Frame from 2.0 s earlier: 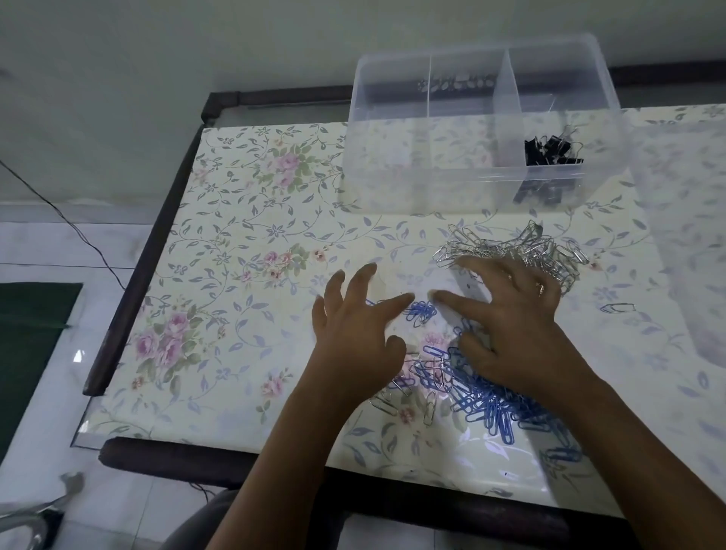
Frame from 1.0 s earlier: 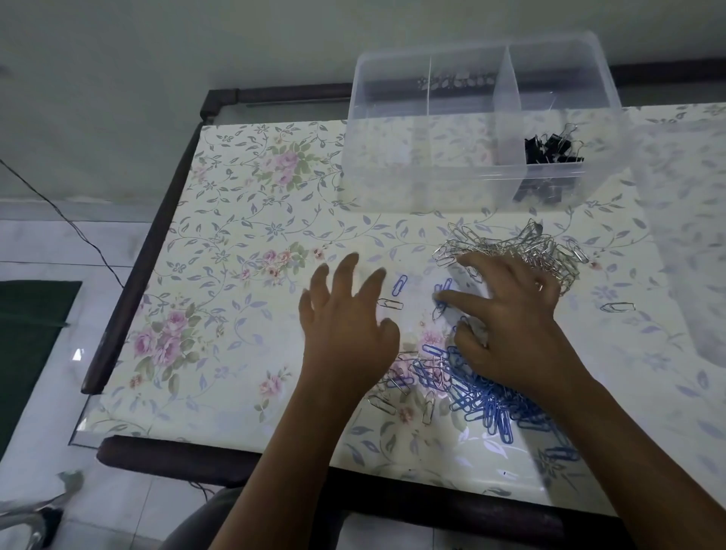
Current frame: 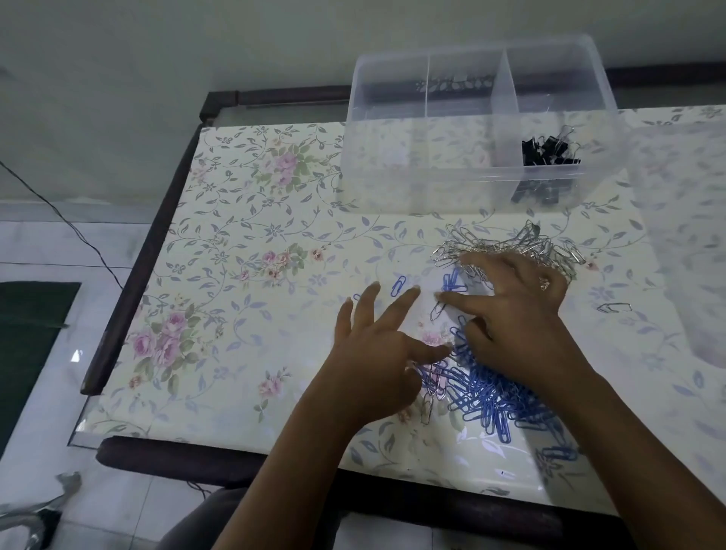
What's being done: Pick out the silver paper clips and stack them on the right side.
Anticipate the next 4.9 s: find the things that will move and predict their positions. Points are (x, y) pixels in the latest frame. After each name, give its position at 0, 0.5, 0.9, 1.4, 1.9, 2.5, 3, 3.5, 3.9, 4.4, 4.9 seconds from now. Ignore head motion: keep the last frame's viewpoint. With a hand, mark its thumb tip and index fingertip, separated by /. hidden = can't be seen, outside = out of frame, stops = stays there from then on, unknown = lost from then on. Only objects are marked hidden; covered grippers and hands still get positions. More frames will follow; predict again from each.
left hand: (414, 354)/(452, 333) (405, 330)/(410, 272) (421, 330)/(439, 287) (390, 327)/(388, 268) (377, 324)/(384, 278) (416, 348)/(386, 266) (428, 357)/(389, 253) (428, 341)/(384, 248) (423, 341)/(374, 249) (421, 341)/(373, 251) (410, 327)/(370, 251)
right hand: (471, 317)/(441, 300) (469, 315)/(443, 276) (481, 313)/(462, 311) (475, 312)/(451, 303) (467, 325)/(441, 334) (449, 347)/(440, 293) (424, 350)/(430, 284) (442, 332)/(451, 268) (471, 331)/(458, 265) (443, 367)/(440, 269) (484, 274)/(495, 275)

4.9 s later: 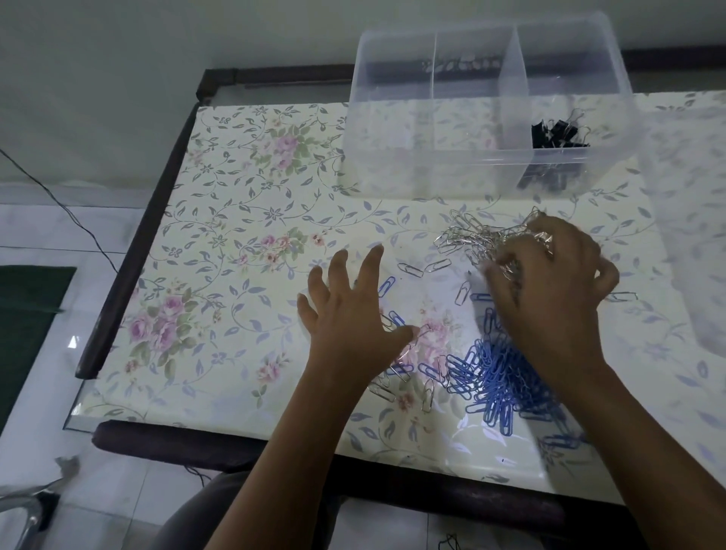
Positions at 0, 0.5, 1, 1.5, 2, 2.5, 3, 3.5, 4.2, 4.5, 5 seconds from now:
left hand: (411, 314)/(373, 237) (377, 289)/(373, 256) (378, 298)/(367, 265) (414, 324)/(369, 247) (360, 298)/(384, 256) (368, 291)/(385, 264) (385, 298)/(384, 269) (425, 329)/(394, 247) (354, 320)/(373, 256) (360, 329)/(392, 272) (339, 328)/(370, 277)
right hand: (489, 261)/(500, 262) (495, 320)/(499, 338) (511, 339)/(522, 328) (451, 352)/(417, 338) (476, 310)/(451, 302) (442, 367)/(417, 369) (472, 352)/(440, 363) (501, 295)/(471, 281) (454, 307)/(425, 293) (439, 340)/(402, 331) (440, 333)/(403, 321)

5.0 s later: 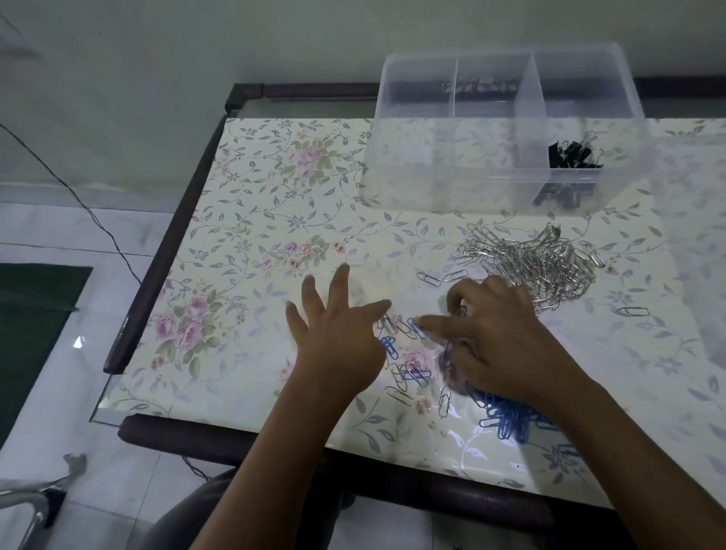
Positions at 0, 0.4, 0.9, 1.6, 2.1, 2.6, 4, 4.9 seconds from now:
left hand: (360, 332)/(390, 284) (349, 323)/(373, 276) (399, 337)/(432, 281) (422, 350)/(399, 273) (408, 367)/(386, 268) (394, 320)/(373, 260) (390, 341)/(336, 260) (391, 317)/(347, 254)
right hand: (458, 340)/(421, 328) (451, 340)/(418, 326) (465, 349)/(445, 358) (465, 364)/(472, 376) (464, 378)/(432, 390) (462, 382)/(433, 386) (454, 356)/(414, 339) (454, 363)/(409, 355)

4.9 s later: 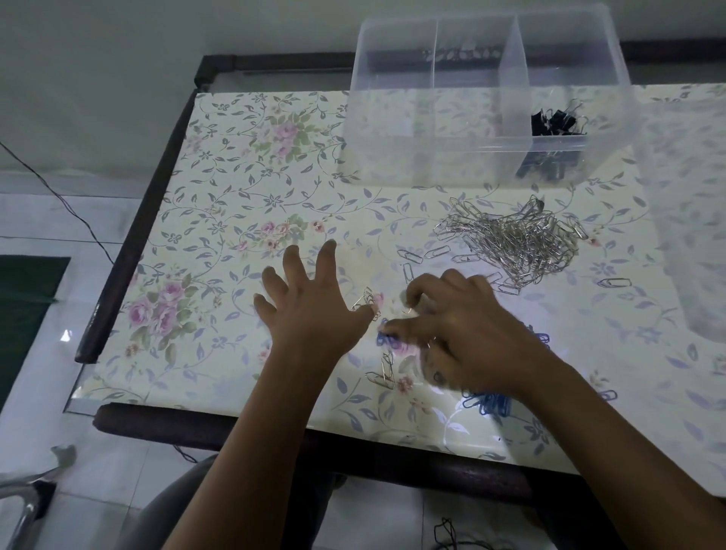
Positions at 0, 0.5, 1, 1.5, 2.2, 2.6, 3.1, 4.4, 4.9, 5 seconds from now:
left hand: (372, 296)/(326, 232) (420, 307)/(429, 256) (405, 296)/(416, 244) (419, 305)/(445, 251) (435, 314)/(463, 279) (438, 314)/(461, 264) (453, 320)/(470, 315) (425, 312)/(451, 286) (430, 321)/(470, 277) (432, 321)/(473, 281)
right hand: (435, 339)/(391, 334) (488, 307)/(442, 296) (473, 310)/(429, 303) (512, 280)/(479, 283) (564, 262)/(515, 253) (547, 274)/(498, 259) (546, 268)/(506, 271) (557, 254)/(527, 256) (518, 286)/(478, 276) (523, 283)/(485, 274)

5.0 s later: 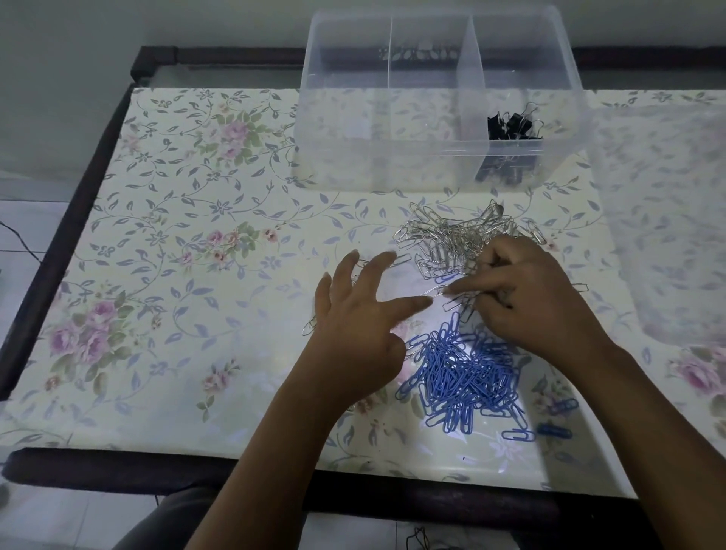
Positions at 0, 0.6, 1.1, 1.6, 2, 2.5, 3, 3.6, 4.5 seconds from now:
pile of silver paper clips: (465, 237) (465, 237) (465, 237) (465, 237) (465, 237) (465, 237) (479, 243) (471, 246) (465, 236)
left hand: (392, 336)/(435, 291) (393, 331)/(422, 274) (401, 319)/(406, 259) (404, 329)/(446, 316) (401, 333)/(444, 314) (412, 326)/(427, 263) (425, 305)/(440, 244) (344, 254)/(338, 219) (316, 292)/(323, 258)
right hand: (485, 291)/(446, 283) (485, 283)/(455, 281) (466, 304)/(431, 299) (516, 286)/(471, 282) (520, 275)/(485, 268) (477, 290)/(514, 273) (555, 244)/(559, 246) (514, 287)/(508, 253) (441, 333)/(407, 344)

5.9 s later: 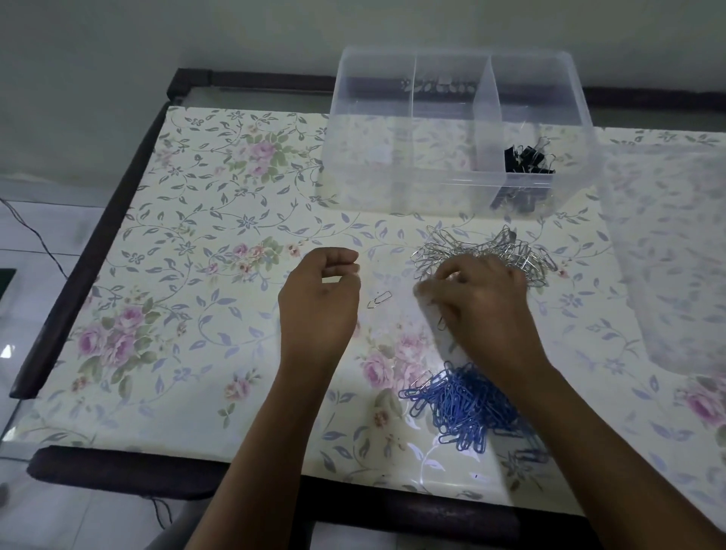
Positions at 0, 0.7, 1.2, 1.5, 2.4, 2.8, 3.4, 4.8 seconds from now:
pile of silver paper clips: (482, 253) (482, 253) (477, 268) (469, 268) (467, 269) (470, 267) (487, 266) (494, 266)
left hand: (343, 277)/(357, 254) (338, 278)/(356, 253) (414, 289)/(397, 241) (439, 293)/(428, 245) (393, 271)/(402, 235) (409, 275)/(407, 233) (464, 382)/(453, 313) (450, 303)/(470, 297)
right hand: (430, 304)/(420, 292) (380, 330)/(389, 293) (463, 343)/(488, 221) (446, 297)/(477, 222) (429, 341)/(453, 222) (421, 328)/(453, 222) (498, 273)/(525, 225) (504, 403)/(502, 362)

